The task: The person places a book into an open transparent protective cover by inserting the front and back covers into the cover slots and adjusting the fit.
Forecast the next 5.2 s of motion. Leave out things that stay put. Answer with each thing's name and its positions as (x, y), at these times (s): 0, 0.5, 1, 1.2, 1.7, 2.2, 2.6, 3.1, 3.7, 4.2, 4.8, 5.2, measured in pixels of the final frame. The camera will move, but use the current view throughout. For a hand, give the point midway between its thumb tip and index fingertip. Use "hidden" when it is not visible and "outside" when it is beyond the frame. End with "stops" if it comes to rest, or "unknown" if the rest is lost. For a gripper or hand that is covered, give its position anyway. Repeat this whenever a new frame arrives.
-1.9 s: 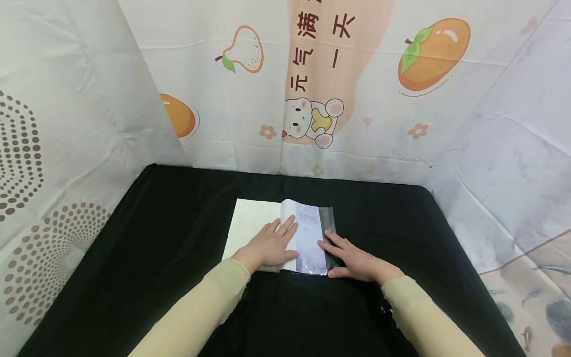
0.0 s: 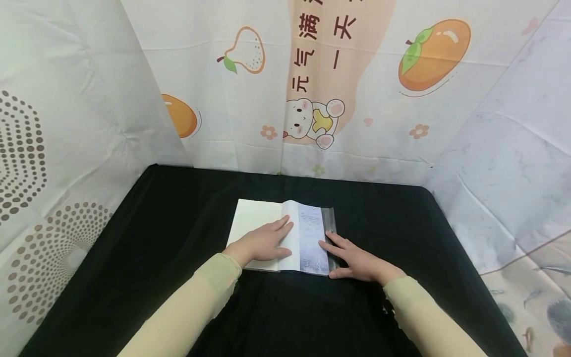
book with red deer illustration: (277, 236) (278, 237) (278, 237) (278, 236) (279, 236) (279, 236) (279, 236) (278, 237) (278, 233) (274, 231) (264, 232) (257, 233)
transparent protective book cover: (317, 240) hidden hidden hidden hidden (317, 240) (318, 240) (317, 239) (316, 229) (303, 222) (287, 224) (275, 229)

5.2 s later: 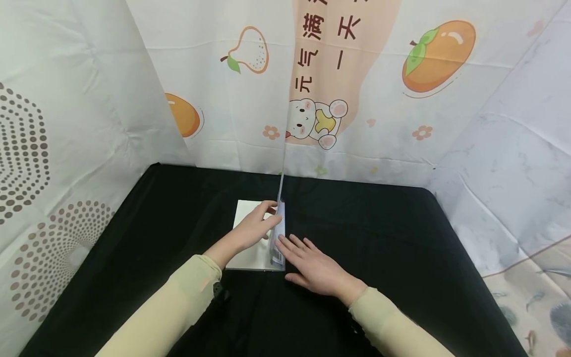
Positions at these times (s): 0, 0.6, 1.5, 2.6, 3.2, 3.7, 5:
book with red deer illustration: (259, 233) (260, 232) (267, 234) (271, 238) (274, 240) (279, 241) (297, 224)
transparent protective book cover: (277, 229) (269, 227) (267, 234) (271, 238) (274, 240) (279, 241) (297, 224)
left hand: (284, 210) (268, 210) (253, 224) (256, 231) (260, 232) (266, 234) (290, 222)

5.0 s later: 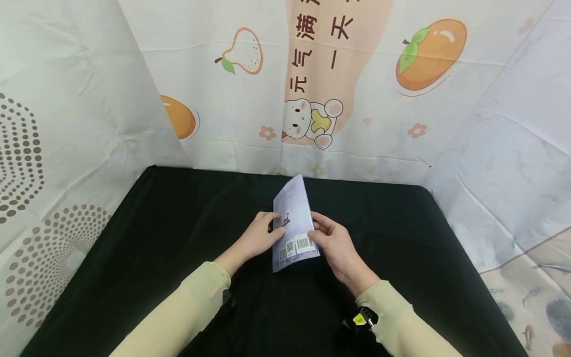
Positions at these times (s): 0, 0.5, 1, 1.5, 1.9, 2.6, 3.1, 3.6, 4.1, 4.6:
book with red deer illustration: (294, 224) (296, 210) (286, 206) (288, 218) (288, 224) (288, 226) (292, 231) (290, 234) stops
transparent protective book cover: (294, 224) (296, 210) (286, 206) (288, 218) (288, 224) (288, 226) (292, 231) (290, 234) stops
left hand: (287, 222) (295, 204) (291, 203) (281, 209) (279, 212) (277, 212) (276, 222) (278, 233) (279, 236) (281, 253)
right hand: (313, 224) (307, 219) (293, 230) (291, 238) (311, 227) (314, 243) (318, 243) (315, 245) (313, 239) (310, 252)

